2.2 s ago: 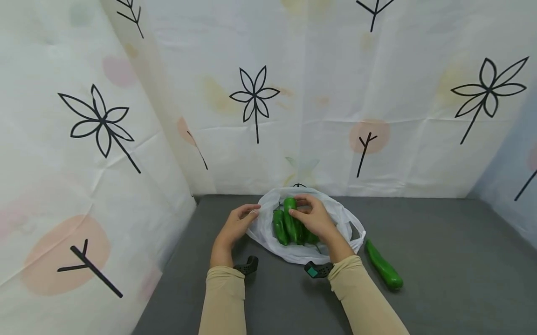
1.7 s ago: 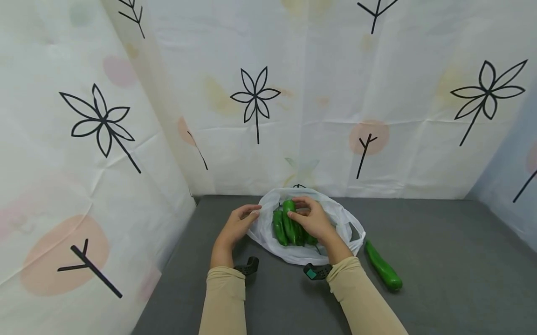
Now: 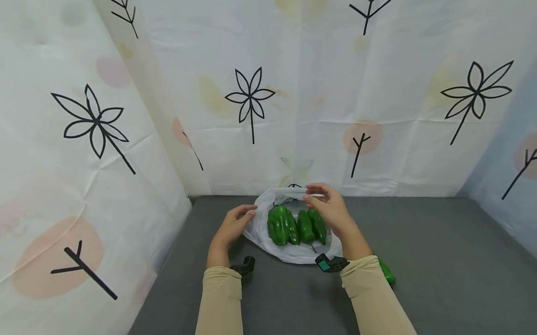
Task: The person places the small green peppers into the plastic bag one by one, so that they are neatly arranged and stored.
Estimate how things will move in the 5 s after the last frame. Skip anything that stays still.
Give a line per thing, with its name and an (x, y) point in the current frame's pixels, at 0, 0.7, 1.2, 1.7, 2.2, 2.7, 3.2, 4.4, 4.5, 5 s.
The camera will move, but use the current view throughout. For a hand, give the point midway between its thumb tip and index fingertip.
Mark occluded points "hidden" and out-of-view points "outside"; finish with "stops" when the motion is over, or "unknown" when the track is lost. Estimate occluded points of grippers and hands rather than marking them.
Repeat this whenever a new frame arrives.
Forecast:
long green pepper: (385, 271) (385, 271) (385, 271) (385, 271) (385, 271) (375, 266) (376, 266) (384, 254) (384, 252) (382, 247)
right hand: (303, 192) (344, 200) (364, 224) (368, 239) (366, 246) (364, 249) (365, 250) (375, 236) (376, 234) (375, 231)

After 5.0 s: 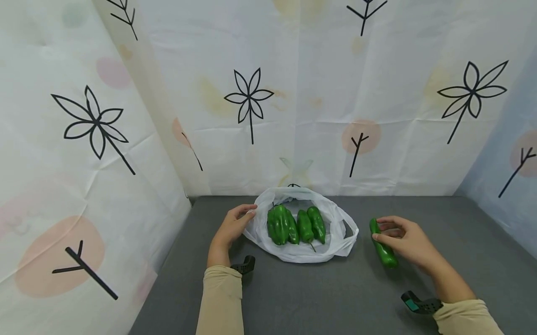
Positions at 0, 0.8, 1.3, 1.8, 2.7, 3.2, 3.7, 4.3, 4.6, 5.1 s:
long green pepper: (382, 245) (369, 241) (336, 230) (309, 226) (302, 223) (297, 221) stops
right hand: (374, 230) (360, 224) (329, 213) (303, 210) (295, 206) (291, 206) (293, 206) (303, 202) (311, 205) (329, 210)

